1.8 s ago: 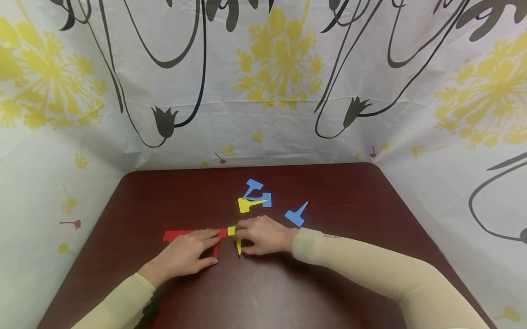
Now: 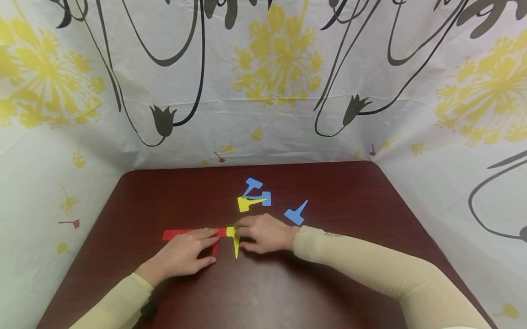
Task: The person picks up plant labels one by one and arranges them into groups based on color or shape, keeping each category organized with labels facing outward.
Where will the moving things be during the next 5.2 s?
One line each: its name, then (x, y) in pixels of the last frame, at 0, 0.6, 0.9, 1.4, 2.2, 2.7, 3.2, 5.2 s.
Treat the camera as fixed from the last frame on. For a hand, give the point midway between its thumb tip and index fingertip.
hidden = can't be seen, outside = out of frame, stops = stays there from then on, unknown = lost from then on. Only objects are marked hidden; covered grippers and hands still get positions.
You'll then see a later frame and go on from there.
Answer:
left hand: (222, 249) (232, 247) (237, 247) (241, 248) stops
right hand: (243, 242) (258, 222) (265, 222) (270, 226) (274, 229) (275, 224) (273, 220) (263, 249)

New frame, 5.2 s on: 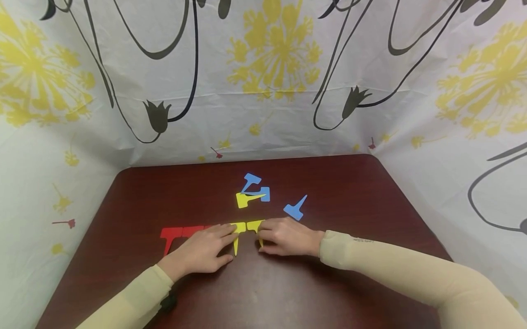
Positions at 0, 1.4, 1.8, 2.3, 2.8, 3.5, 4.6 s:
right hand: (262, 246) (262, 239) (261, 238) (262, 220) (267, 198) (268, 195) (270, 191)

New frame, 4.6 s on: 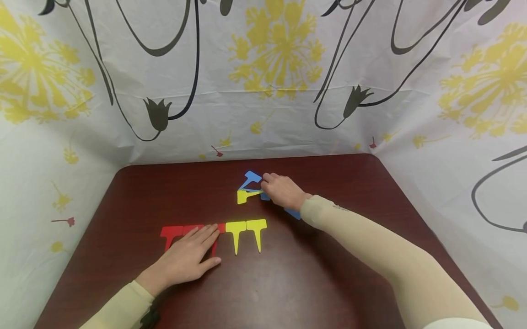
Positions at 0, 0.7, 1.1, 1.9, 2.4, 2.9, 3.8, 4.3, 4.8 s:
yellow T-shaped plant label: (246, 196) (248, 190) (256, 193) (269, 208) (275, 212) (278, 216) (278, 224) stops
right hand: (270, 190) (268, 184) (274, 186) (284, 204) (288, 214) (291, 224) (289, 239) (287, 244) (283, 236)

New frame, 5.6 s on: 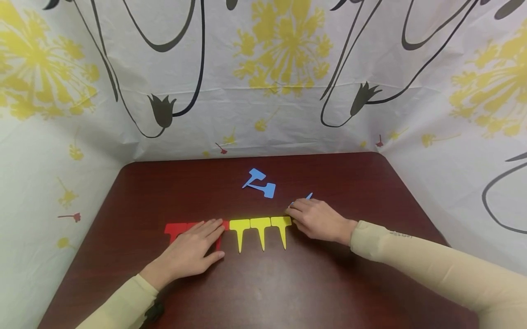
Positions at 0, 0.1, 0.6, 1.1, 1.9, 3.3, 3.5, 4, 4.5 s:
blue T-shaped plant label: (306, 199) (306, 199) (300, 208) (301, 208) (294, 200) (301, 206) (302, 210) (302, 214) (302, 218)
left hand: (229, 242) (231, 242) (243, 242) stops
right hand: (295, 217) (299, 213) (311, 200) (313, 198) (314, 196) (317, 208) (317, 213) (317, 222) (312, 230)

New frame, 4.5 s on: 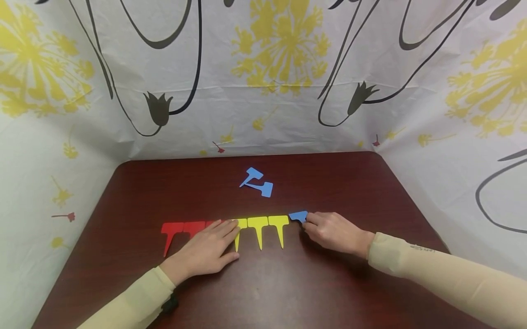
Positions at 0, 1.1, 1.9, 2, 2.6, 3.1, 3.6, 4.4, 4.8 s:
right hand: (310, 229) (309, 238) (303, 234) (303, 233) (301, 222) (288, 204) (276, 191) (269, 189) (270, 190)

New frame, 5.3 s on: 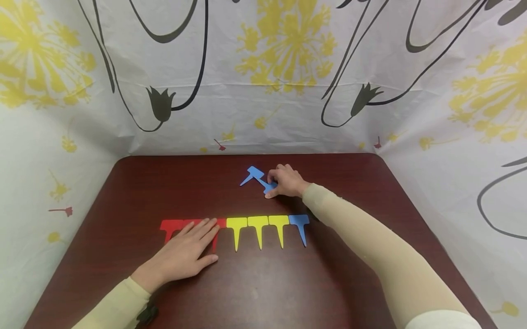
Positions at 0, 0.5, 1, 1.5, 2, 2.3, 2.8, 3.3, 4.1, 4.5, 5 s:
blue T-shaped plant label: (267, 186) (269, 185) (267, 185) (267, 184) (268, 178) (273, 176) (282, 177) (293, 176) (319, 188) (322, 200) (321, 212)
right hand: (273, 191) (274, 190) (272, 188) (273, 184) (279, 181) (282, 177) (289, 174) (301, 171) (323, 183) (327, 194) (327, 205)

